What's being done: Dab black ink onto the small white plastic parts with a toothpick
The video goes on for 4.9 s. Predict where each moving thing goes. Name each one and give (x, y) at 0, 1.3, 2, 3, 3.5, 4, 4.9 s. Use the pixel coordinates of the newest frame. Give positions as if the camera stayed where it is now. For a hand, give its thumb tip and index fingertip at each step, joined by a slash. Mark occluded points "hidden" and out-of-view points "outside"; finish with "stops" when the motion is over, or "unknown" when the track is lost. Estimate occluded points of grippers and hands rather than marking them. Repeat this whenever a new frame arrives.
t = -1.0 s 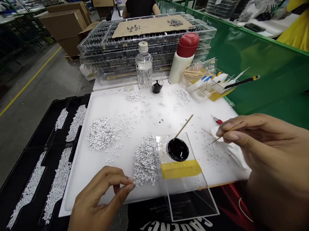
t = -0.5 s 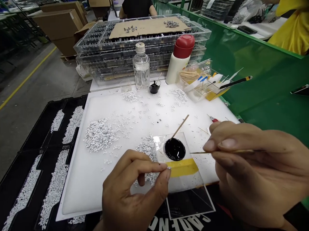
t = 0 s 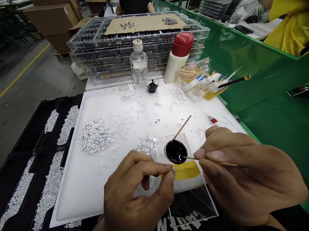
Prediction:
ink-tipped toothpick: (211, 161) hidden (206, 176) (205, 176) (205, 176) (208, 176) (213, 176)

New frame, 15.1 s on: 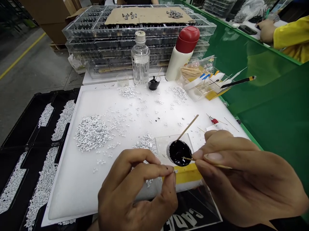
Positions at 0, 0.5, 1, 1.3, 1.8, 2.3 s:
ink-tipped toothpick: (212, 164) (212, 163) (222, 183) (214, 182) (212, 181) (228, 189)
right hand: (190, 158)/(204, 160) (194, 165)/(197, 159) (204, 194)/(204, 183) (200, 194)/(197, 178) (198, 191)/(195, 177) (197, 191)/(204, 184)

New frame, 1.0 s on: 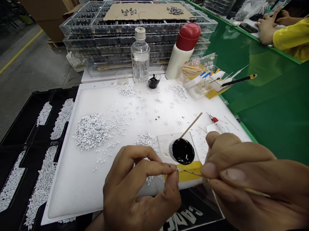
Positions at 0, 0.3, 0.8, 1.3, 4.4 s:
ink-tipped toothpick: (226, 182) (218, 181) (216, 180) (233, 188) hidden
right hand: (207, 193)/(207, 182) (204, 193)/(200, 177) (202, 190)/(198, 176) (200, 190)/(207, 183) unknown

